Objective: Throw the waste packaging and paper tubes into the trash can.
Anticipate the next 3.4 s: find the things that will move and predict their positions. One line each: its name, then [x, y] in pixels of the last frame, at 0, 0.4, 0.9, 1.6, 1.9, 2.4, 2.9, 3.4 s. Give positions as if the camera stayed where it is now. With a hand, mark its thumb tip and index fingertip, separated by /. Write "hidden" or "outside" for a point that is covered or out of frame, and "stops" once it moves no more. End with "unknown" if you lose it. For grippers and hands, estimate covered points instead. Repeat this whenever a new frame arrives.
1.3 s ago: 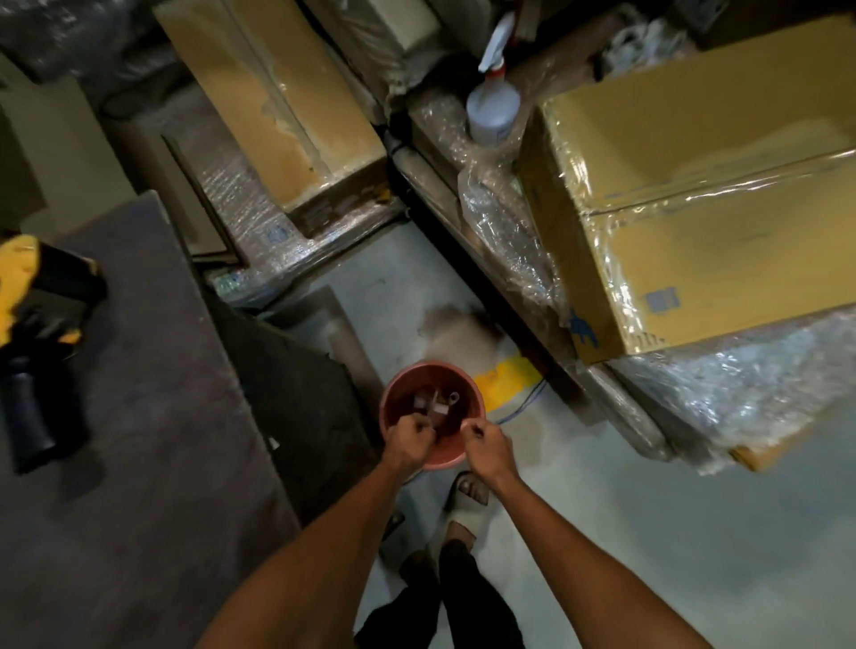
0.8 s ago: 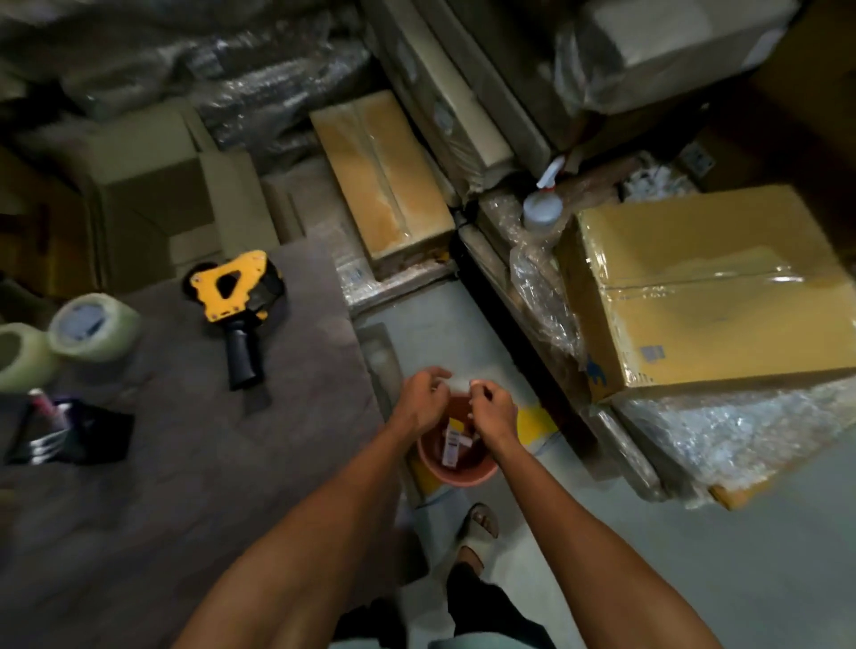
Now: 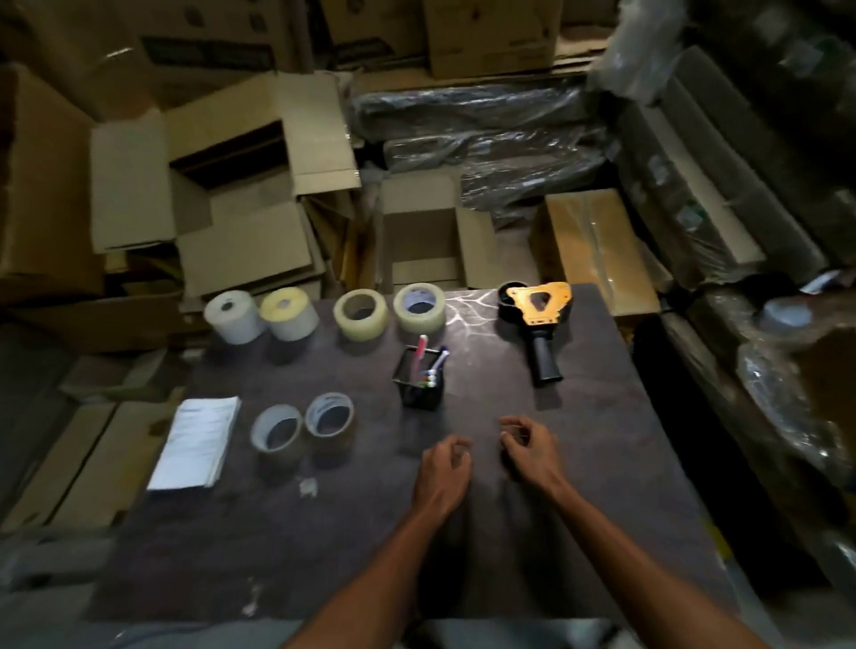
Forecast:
empty cardboard tape core: [277, 430] [277, 430] [278, 429] [331, 455] [429, 461] [614, 439] [759, 428] [701, 487]
empty cardboard tape core with printed lining: [330, 416] [330, 416] [331, 416] [388, 442] [494, 458] [680, 446] [813, 455] [744, 507]
left hand: [461, 460]/[466, 451] [340, 466]/[341, 458] [301, 437]/[246, 421] [353, 470]/[317, 437] [445, 486]/[415, 440] [651, 465]/[619, 414] [800, 451]/[756, 407] [735, 503]/[693, 470]
right hand: [498, 442]/[495, 430] [387, 451]/[385, 436] [316, 441]/[338, 392] [379, 472]/[402, 419] [478, 485]/[502, 438] [671, 465]/[701, 424] [804, 468]/[825, 440] [735, 511]/[744, 496]

